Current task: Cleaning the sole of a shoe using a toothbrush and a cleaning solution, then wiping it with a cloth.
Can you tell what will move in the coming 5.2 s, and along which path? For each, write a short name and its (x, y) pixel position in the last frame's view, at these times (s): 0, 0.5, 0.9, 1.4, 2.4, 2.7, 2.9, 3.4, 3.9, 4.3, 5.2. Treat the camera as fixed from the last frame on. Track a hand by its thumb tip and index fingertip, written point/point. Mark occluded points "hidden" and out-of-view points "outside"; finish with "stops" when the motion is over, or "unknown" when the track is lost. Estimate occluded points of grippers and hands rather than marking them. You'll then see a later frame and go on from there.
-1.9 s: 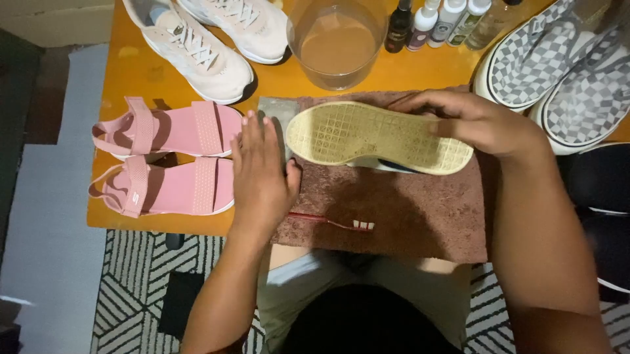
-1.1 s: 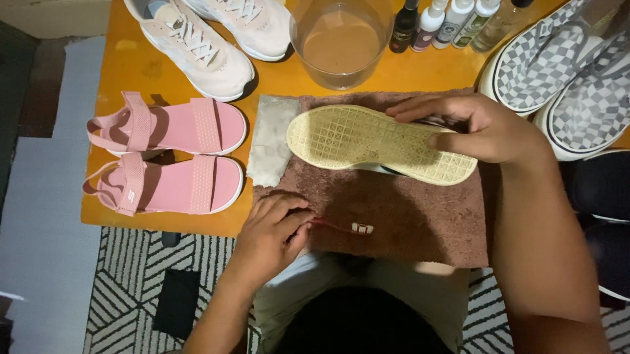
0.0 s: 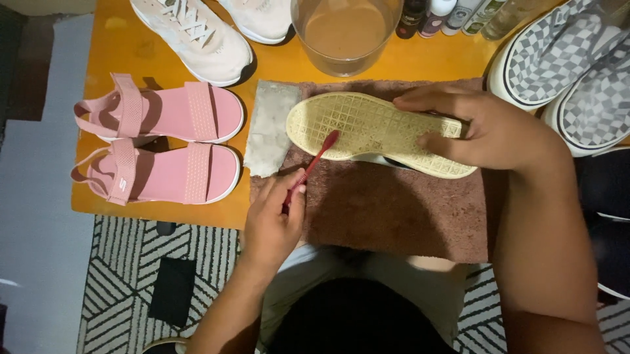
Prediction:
red toothbrush: (311, 166) (302, 168) (304, 170) (298, 166) (314, 161) (307, 155) (313, 159) (314, 153) (308, 143) (324, 145) (321, 137)
left hand: (302, 192)/(303, 173) (293, 196)/(295, 179) (294, 200)/(299, 188) (287, 193)/(289, 178) (304, 188)/(307, 167) (298, 183)/(301, 165) (300, 184)/(304, 166) (303, 182)/(306, 161) (299, 171)/(301, 151) (313, 172)/(316, 152) (312, 162)/(313, 147)
right hand: (422, 144)/(397, 106) (407, 148)/(394, 120) (400, 153)/(392, 118) (402, 155)/(394, 119) (400, 155)/(393, 121) (393, 154)/(392, 108) (384, 153)/(392, 107) (389, 152)/(391, 117) stops

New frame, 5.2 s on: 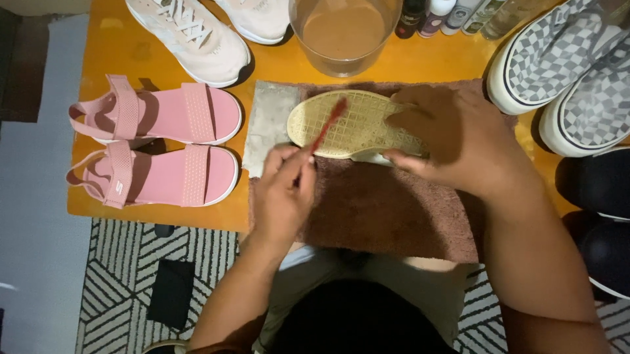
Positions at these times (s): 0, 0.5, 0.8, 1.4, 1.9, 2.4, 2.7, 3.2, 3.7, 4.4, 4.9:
red toothbrush: (320, 139) (324, 133) (319, 130) (319, 130) (332, 132) (323, 129) (326, 131) (319, 129) (319, 132) (327, 133) (318, 130)
left hand: (311, 164)/(312, 149) (313, 159)/(318, 140) (313, 155)/(314, 136) (312, 153)/(314, 139) (320, 158)/(327, 139) (316, 156)/(317, 137) (319, 161)/(323, 153) (307, 155)/(313, 135) (310, 157)/(312, 140) (318, 161)/(320, 142) (306, 153)/(310, 136)

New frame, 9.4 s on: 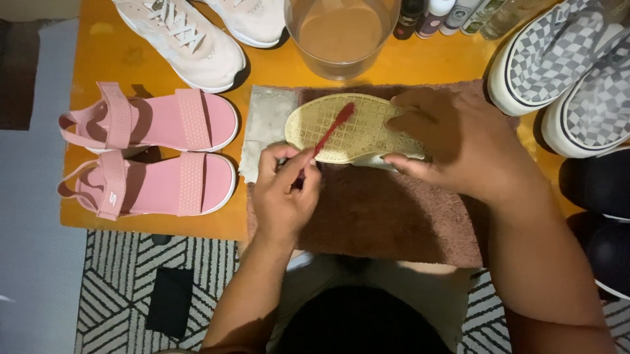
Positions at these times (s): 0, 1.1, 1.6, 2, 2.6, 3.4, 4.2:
red toothbrush: (323, 142) (320, 140) (322, 140) (311, 135) stops

